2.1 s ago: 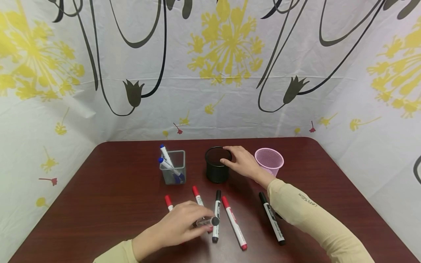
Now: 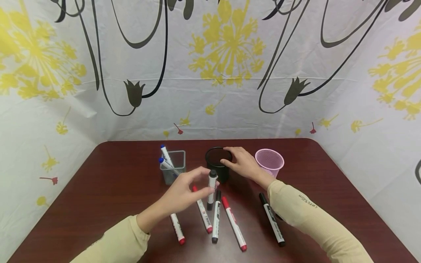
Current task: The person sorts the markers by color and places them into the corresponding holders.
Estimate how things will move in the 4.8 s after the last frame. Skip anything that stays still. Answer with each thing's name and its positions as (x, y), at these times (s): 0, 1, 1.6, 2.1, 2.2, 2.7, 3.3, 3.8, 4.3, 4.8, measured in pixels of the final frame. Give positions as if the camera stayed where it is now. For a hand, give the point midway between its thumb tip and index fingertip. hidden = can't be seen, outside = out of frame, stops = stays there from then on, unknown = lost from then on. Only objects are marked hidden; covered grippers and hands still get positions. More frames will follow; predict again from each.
white marker with black cap: (212, 190) (211, 174) (212, 163) (213, 151) (213, 148) (215, 141) (217, 139) (215, 151) (220, 157) (220, 157)
left hand: (219, 183) (217, 168) (218, 156) (220, 144) (220, 141) (222, 133) (223, 132) (219, 136) (220, 193) (223, 215)

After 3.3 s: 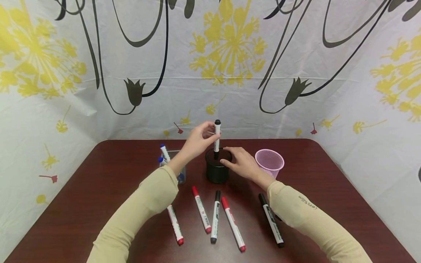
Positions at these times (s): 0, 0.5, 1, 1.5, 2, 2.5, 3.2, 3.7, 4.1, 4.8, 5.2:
white marker with black cap: (217, 139) (215, 151) (219, 158) stops
white marker with black cap: (216, 217) (216, 217) (216, 217) (216, 217) (214, 216) (213, 217) (213, 224) (218, 231) (224, 234) (230, 218) (226, 205)
left hand: (223, 131) (219, 136) (219, 193) (223, 216) (218, 219) (218, 217) (220, 224) (222, 230) (226, 232) (233, 220) (232, 206)

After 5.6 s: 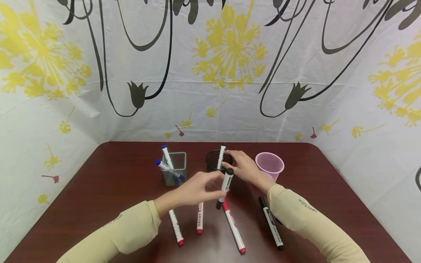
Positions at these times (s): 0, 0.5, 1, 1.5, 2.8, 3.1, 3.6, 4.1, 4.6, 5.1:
white marker with black cap: (224, 188) (223, 175) (220, 155) (222, 141) (220, 134) (220, 137) (218, 167) stops
left hand: (231, 191) (229, 176) (227, 156) (228, 143) (226, 133) (225, 137) (222, 140) (235, 184) (258, 230) (270, 247)

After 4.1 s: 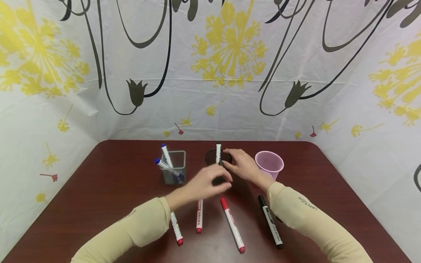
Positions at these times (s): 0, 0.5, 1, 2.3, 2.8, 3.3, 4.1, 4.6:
white marker with black cap and black label: (270, 221) (270, 221) (270, 221) (266, 221) (263, 229) (261, 237) (253, 250) (241, 223)
left hand: (235, 183) (257, 229) (270, 246) (274, 238) (273, 246) (272, 255) (263, 251) (252, 219)

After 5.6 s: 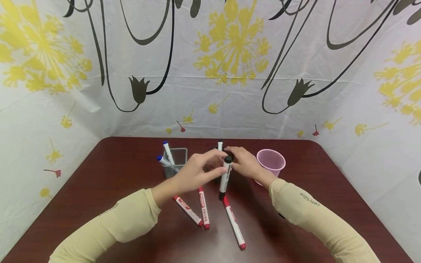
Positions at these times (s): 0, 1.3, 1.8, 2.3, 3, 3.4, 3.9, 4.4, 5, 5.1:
white marker with black cap and black label: (225, 178) (213, 140) (215, 136) (216, 135) (214, 160) stops
left hand: (231, 166) (218, 127) (220, 122) (222, 122) (221, 129) (217, 130) (210, 140) (205, 182) (198, 212) (199, 214)
right hand: (229, 155) (228, 155) (228, 155) (228, 155) (228, 155) (228, 155) (233, 147) (256, 145) (277, 154) (278, 156)

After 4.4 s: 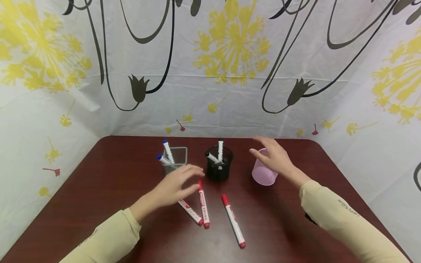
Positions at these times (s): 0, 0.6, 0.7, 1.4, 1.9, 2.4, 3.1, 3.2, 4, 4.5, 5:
white marker with red cap: (186, 207) (186, 207) (186, 207) (187, 208) (187, 210) (193, 205) (201, 205) (204, 204) (221, 196) (227, 183) (231, 171)
left hand: (205, 181) (198, 212) (199, 214) (195, 212) (194, 212) (199, 206) (207, 207) (209, 206) (227, 197) (232, 183) (236, 171)
right hand: (256, 145) (277, 153) (278, 155) (278, 159) stops

